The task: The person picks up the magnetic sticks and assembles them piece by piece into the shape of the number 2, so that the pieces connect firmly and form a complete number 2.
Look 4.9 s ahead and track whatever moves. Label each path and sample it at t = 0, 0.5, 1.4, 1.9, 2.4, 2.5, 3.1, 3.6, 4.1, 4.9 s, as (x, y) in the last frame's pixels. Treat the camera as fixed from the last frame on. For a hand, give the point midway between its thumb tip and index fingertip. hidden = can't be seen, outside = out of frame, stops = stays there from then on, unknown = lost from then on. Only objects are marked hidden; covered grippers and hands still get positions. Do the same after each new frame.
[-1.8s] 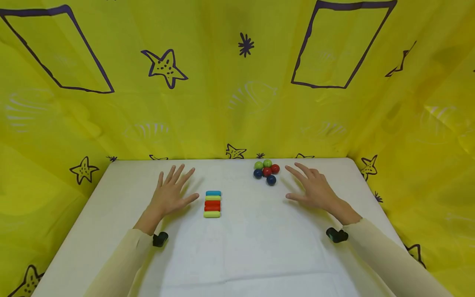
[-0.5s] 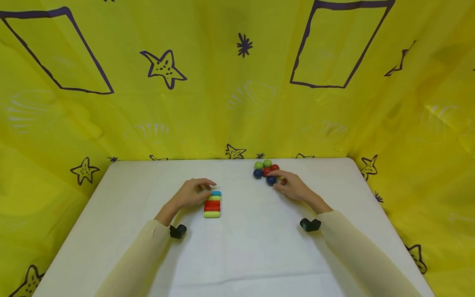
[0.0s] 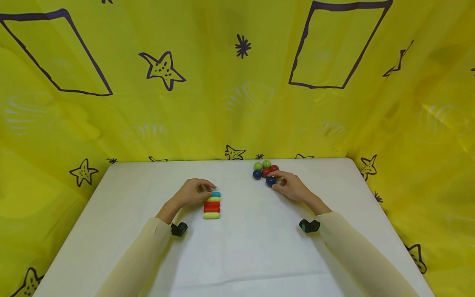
light blue magnetic stick: (215, 195) (214, 192) (215, 189) (232, 189) (252, 189) (254, 189) (263, 189) stops
left hand: (216, 192) (216, 192) (217, 190) (235, 190) (256, 190) (259, 190) (267, 189) (267, 189) (260, 172) (262, 173)

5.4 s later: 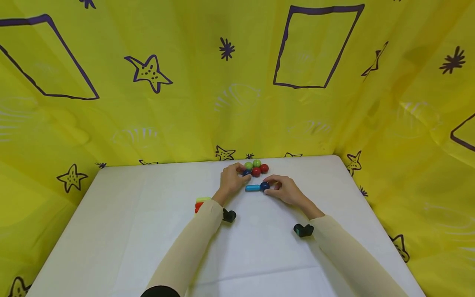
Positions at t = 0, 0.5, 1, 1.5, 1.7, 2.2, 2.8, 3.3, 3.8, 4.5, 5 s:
light blue magnetic stick: (253, 188) (253, 187) (253, 187) (253, 187) (253, 187) (249, 188) (230, 184) (221, 178) stops
dark blue magnetic ball: (265, 186) (265, 186) (265, 186) (265, 186) (265, 186) (261, 187) (241, 182) (232, 177) stops
dark blue magnetic ball: (246, 173) (238, 179) (239, 188) (241, 188) (241, 188) (237, 187) (218, 184) (209, 178) stops
left hand: (252, 174) (243, 180) (244, 187) (246, 187) (247, 187) (243, 188) (222, 185) (213, 178) stops
right hand: (267, 187) (267, 187) (267, 187) (267, 187) (267, 187) (264, 187) (246, 182) (236, 176) (237, 173) stops

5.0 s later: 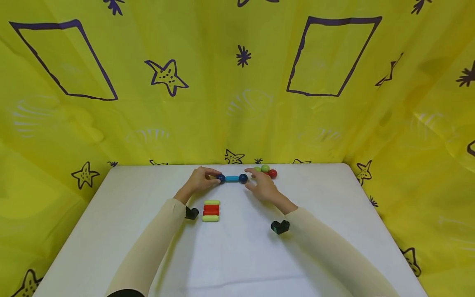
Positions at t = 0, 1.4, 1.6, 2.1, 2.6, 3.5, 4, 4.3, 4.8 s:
yellow-green magnetic stick: (212, 202) (212, 202) (212, 202) (211, 202) (216, 201) (240, 190) (255, 193) (254, 192) (246, 188)
right hand: (248, 177) (219, 199) (215, 201) (212, 202) (217, 203) (242, 189) (257, 191) (256, 190) (248, 186)

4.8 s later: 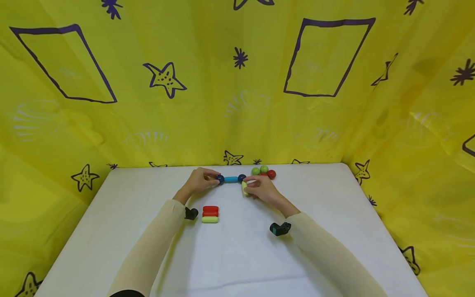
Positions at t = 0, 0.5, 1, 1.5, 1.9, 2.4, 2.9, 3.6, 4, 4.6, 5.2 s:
red magnetic ball: (272, 174) (272, 174) (272, 174) (272, 174) (272, 174) (272, 174) (271, 174) (271, 175) (271, 176) (274, 178) (268, 189)
right hand: (247, 186) (246, 186) (246, 185) (246, 184) (246, 184) (249, 181) (268, 167) (274, 171) (275, 173) (277, 178) (271, 191)

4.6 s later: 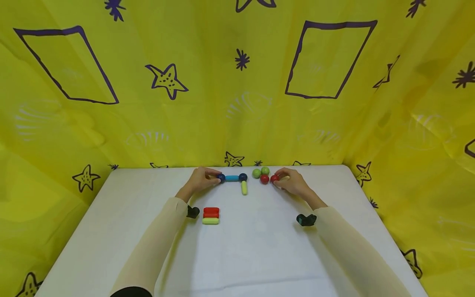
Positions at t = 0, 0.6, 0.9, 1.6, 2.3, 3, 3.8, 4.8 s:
red magnetic ball: (275, 179) (269, 191) (261, 198) (247, 198) stops
left hand: (224, 178) (224, 179) (224, 179) (224, 178) (225, 175) (244, 183) (250, 191) (249, 189)
right hand: (278, 180) (272, 193) (264, 199) (249, 199) stops

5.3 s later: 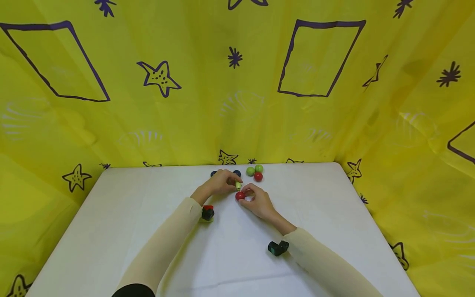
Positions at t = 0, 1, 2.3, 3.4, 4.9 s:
left hand: (243, 187) (243, 187) (216, 188) (208, 206) (211, 203)

